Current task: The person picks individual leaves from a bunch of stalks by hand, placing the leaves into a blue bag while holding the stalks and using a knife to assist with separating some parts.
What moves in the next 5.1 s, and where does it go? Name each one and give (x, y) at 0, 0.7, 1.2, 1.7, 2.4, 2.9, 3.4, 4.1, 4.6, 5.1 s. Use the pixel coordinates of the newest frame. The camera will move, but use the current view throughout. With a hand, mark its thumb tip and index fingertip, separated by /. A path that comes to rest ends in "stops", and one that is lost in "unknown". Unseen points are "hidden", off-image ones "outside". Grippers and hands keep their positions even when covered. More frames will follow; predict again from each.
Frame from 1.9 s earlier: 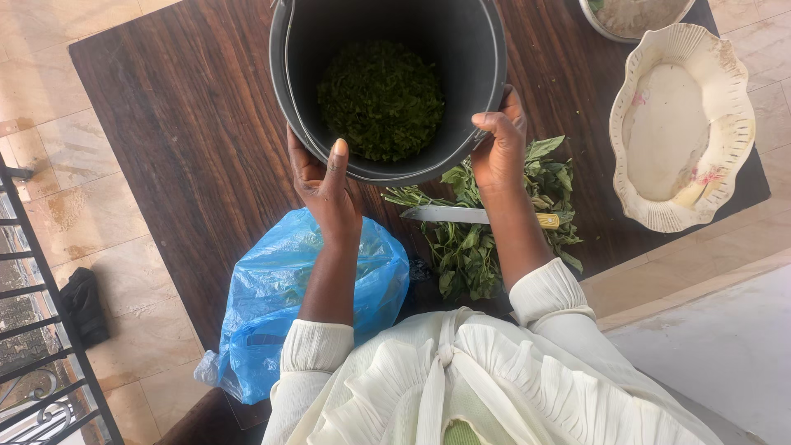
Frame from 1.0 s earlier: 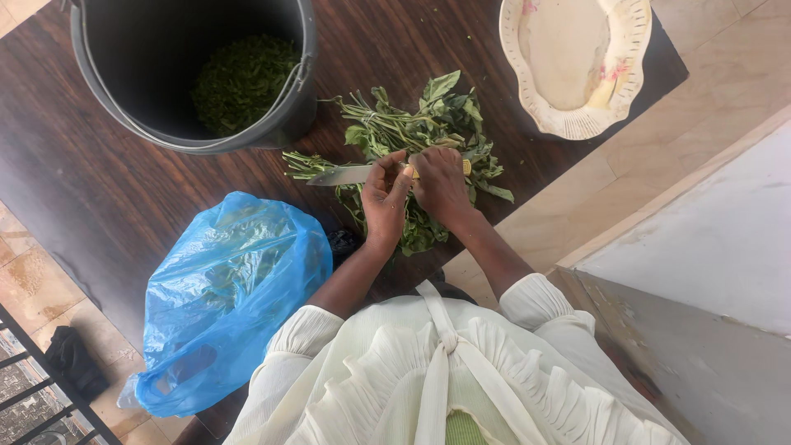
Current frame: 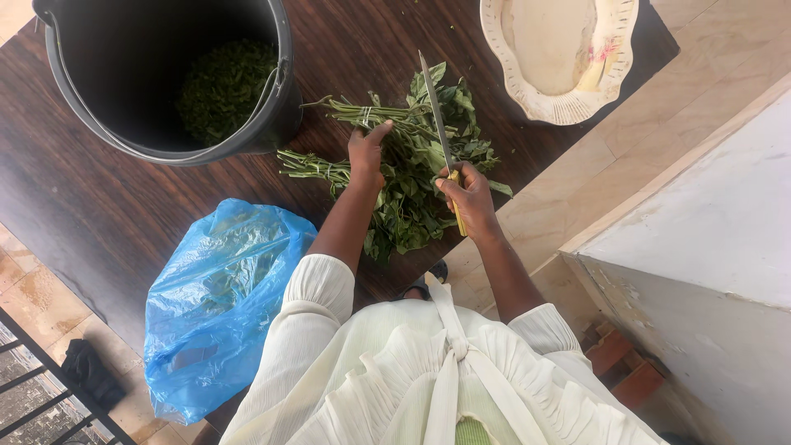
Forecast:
yellow-handled knife: (444, 143) (492, 179) (436, 229) (430, 259) (432, 252) (445, 245) (428, 225) (432, 208) (443, 198) (448, 205)
bunch of leafy stalks with one long stem: (414, 130) (378, 304) (336, 332) (295, 303) (337, 292) (326, 295) (319, 306) (346, 290) (365, 300) (389, 298)
thin white string: (366, 115) (423, 193) (398, 224) (371, 200) (389, 205) (383, 198) (383, 222) (402, 218) (415, 222) (426, 214)
left hand: (389, 123)/(365, 122) (434, 197)/(440, 164) (413, 223)/(425, 205) (395, 207)/(399, 180) (408, 235)/(426, 195) (398, 228)/(414, 194) (396, 246)/(421, 215) (414, 240)/(426, 226) (420, 243)/(433, 226) (431, 234)/(439, 216)
right hand: (439, 181)/(442, 177) (464, 227)/(459, 206) (428, 284)/(444, 262) (436, 305)/(454, 280) (431, 296)/(451, 277) (437, 291)/(459, 274) (430, 268)/(417, 243) (430, 243)/(430, 251) (439, 237)/(442, 245) (443, 241)/(448, 249)

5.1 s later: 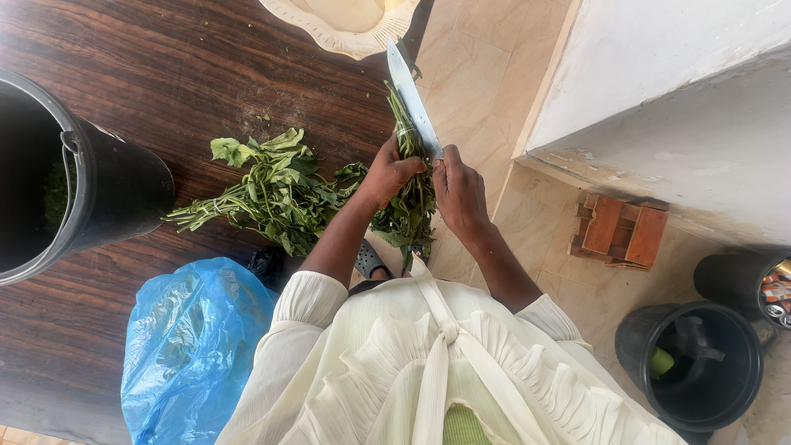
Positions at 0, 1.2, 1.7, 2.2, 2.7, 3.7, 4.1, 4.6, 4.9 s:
yellow-handled knife: (421, 121) (405, 27) outside outside outside outside outside outside outside
bunch of leafy stalks with one long stem: (410, 179) (420, 68) outside outside outside outside outside outside outside
thin white string: (405, 132) (391, 63) (400, 30) outside outside outside outside outside hidden
left hand: (422, 166)/(421, 146) (421, 88)/(413, 66) (431, 53)/(424, 18) outside outside outside outside (341, 2)/outside outside
right hand: (436, 161)/(445, 165) (442, 68)/(451, 78) (435, 10)/outside outside outside outside outside outside (371, 3)/outside

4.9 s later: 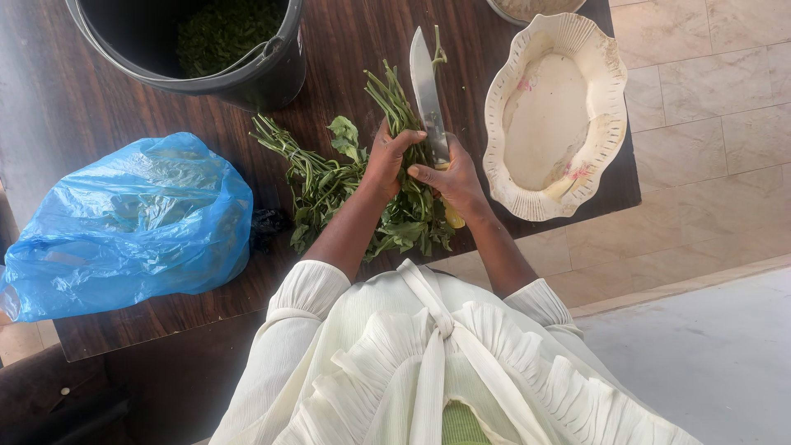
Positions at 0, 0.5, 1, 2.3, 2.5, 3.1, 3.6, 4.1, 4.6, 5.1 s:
yellow-handled knife: (433, 121) (446, 108) (450, 97) (393, 141) (383, 152) (430, 146) (400, 135) (406, 133) (394, 120) (408, 106)
bunch of leafy stalks with one long stem: (412, 167) (436, 179) (428, 187) (412, 151) stops
bunch of leafy stalks: (321, 179) (321, 179) (321, 179) (354, 201) (358, 200) (385, 182) (389, 188) (388, 188) (392, 191) (395, 191)
thin white string: (293, 153) (293, 153) (293, 153) (293, 153) (327, 158) (376, 142) (378, 146) (377, 148) (382, 153) (389, 150)
left hand: (418, 135)/(413, 112) (428, 132)/(431, 123) (404, 164)/(395, 142) (360, 164)/(310, 145) (342, 162)/(318, 159) (404, 164)/(383, 136) (396, 173)/(391, 138) (389, 177)/(394, 142) (386, 178)/(402, 150) (394, 180)/(400, 153)
right hand: (413, 168)/(423, 140) (436, 159)/(447, 137) (438, 141)/(458, 128) (381, 179)/(392, 170) (375, 187)/(385, 174) (416, 170)/(420, 153) (410, 168)/(413, 177) (417, 164)/(430, 174) (405, 160)/(416, 165) (416, 148)/(416, 152)

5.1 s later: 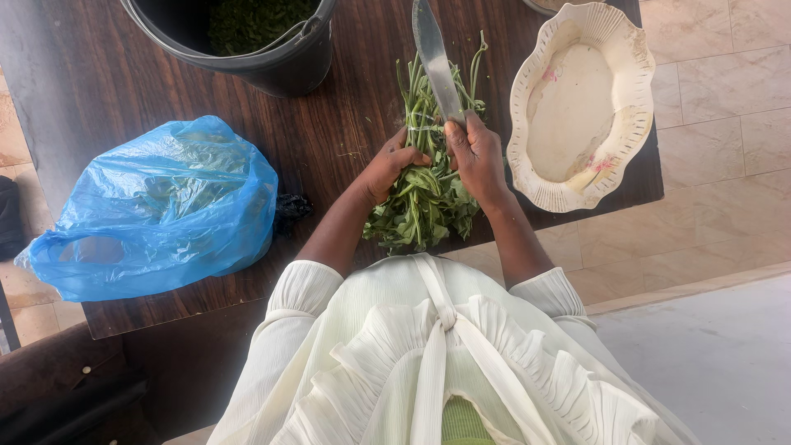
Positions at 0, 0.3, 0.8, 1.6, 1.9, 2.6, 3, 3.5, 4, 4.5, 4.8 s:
yellow-handled knife: (442, 84) (431, 93) (472, 166) (441, 162) (445, 166) (440, 157) (440, 148) (436, 133) (437, 156) (461, 136) (448, 122)
bunch of leafy stalks: (423, 171) (420, 172) (389, 147) (364, 98) (369, 105) (368, 107) (380, 117) (392, 116) (382, 91) (418, 140) (403, 147)
thin white string: (424, 126) (417, 122) (389, 105) (388, 88) (387, 83) (390, 78) (395, 81) (398, 83) (396, 73) (411, 119) (392, 115)
left hand: (423, 159)/(428, 133) (425, 158)/(421, 119) (409, 145)/(394, 103) (411, 136)/(401, 84) (410, 129)/(398, 82) (412, 126)/(402, 79) (413, 131)/(402, 85) (418, 133)/(409, 91) (416, 132)/(416, 81) (421, 156)/(419, 129) (416, 132)/(403, 114)
right hand: (449, 126)/(447, 132) (436, 127)/(440, 134) (469, 202)/(473, 189) (443, 191)/(445, 188) (435, 183)/(442, 177) (435, 175)/(437, 170) (437, 174)/(443, 166) (444, 167)/(457, 151) (428, 180)/(431, 170) (436, 136)/(446, 126) (429, 144)/(439, 141)

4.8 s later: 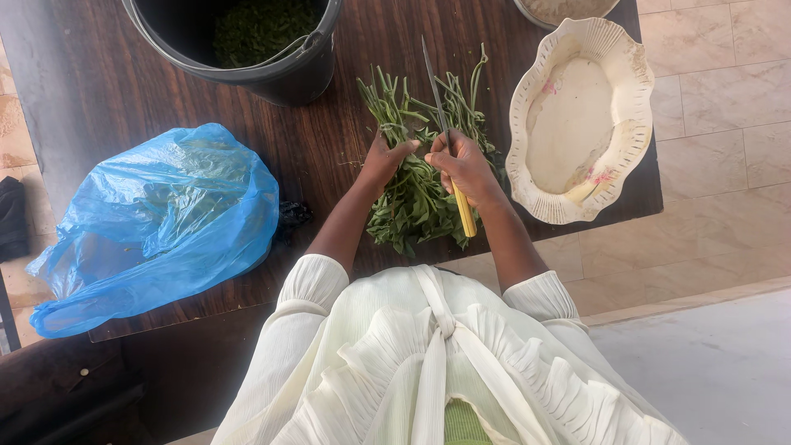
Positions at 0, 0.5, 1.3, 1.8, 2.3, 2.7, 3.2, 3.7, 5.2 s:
yellow-handled knife: (447, 138) (466, 149) (429, 134) (472, 119) (452, 120) (410, 133) stops
bunch of leafy stalks with one long stem: (466, 121) (466, 121) (442, 164) (383, 169) stops
bunch of leafy stalks: (405, 171) (330, 189) stops
thin white string: hidden hidden hidden hidden hidden hidden (463, 184) (462, 173) (447, 184)
thin white string: (392, 127) (360, 121) (357, 97) (360, 117) (379, 130) (396, 138) (442, 155) (415, 143) (435, 158)
left hand: (415, 145)/(402, 127) (376, 129)/(372, 127) (360, 114)/(361, 112) (359, 128)/(358, 121) (380, 139)/(378, 131) (397, 145)/(396, 134) (437, 157)/(428, 144) (405, 151)/(401, 139) (455, 175)/(449, 134)
right hand: (429, 157)/(438, 154) (445, 161)/(453, 161) (423, 157)/(438, 147) (449, 139)/(466, 138) (453, 135)/(465, 112) (466, 178)/(465, 162) (464, 187)/(470, 180) (475, 164)/(477, 164) (440, 152)/(443, 144)

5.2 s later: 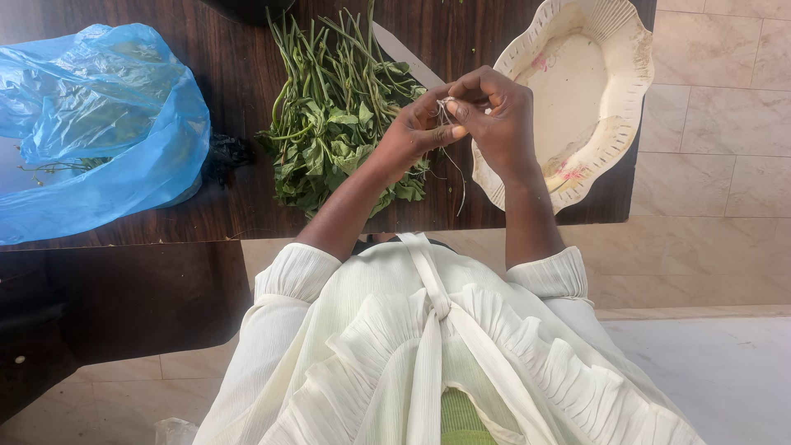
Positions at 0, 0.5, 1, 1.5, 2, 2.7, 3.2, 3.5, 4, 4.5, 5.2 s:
thin white string: (450, 142) (368, 96) (354, 104) (217, 101) (111, 175) hidden hidden hidden hidden hidden hidden
thin white string: (442, 111) (354, 87) (339, 92) (204, 92) (106, 172) hidden hidden hidden hidden hidden hidden
blue plastic bag: (101, 130) (101, 130) (101, 130) (101, 130) (101, 130) (118, 152) (110, 144) stops
single forked leafy stalk: hidden hidden hidden hidden hidden hidden hidden hidden (391, 49) (409, 47) (381, 63)
left hand: (460, 133)/(459, 90) (353, 91)/(366, 88) (360, 110)/(375, 101) (236, 120)/(246, 101) (127, 174)/(130, 166) (162, 164)/(146, 140) (266, 150)/(259, 123) (333, 129)/(330, 103) (389, 124)/(385, 97) (379, 71)/(383, 68) (363, 37)/(372, 36)
right hand: (450, 104)/(455, 96) (408, 184)/(403, 163) (381, 123)/(377, 114) (247, 145)/(234, 120) (132, 183)/(106, 174) (164, 154)/(151, 129) (295, 131)/(294, 111) (392, 117)/(392, 103) (389, 94)/(402, 83) (428, 80)/(417, 80) (403, 98)/(392, 97)

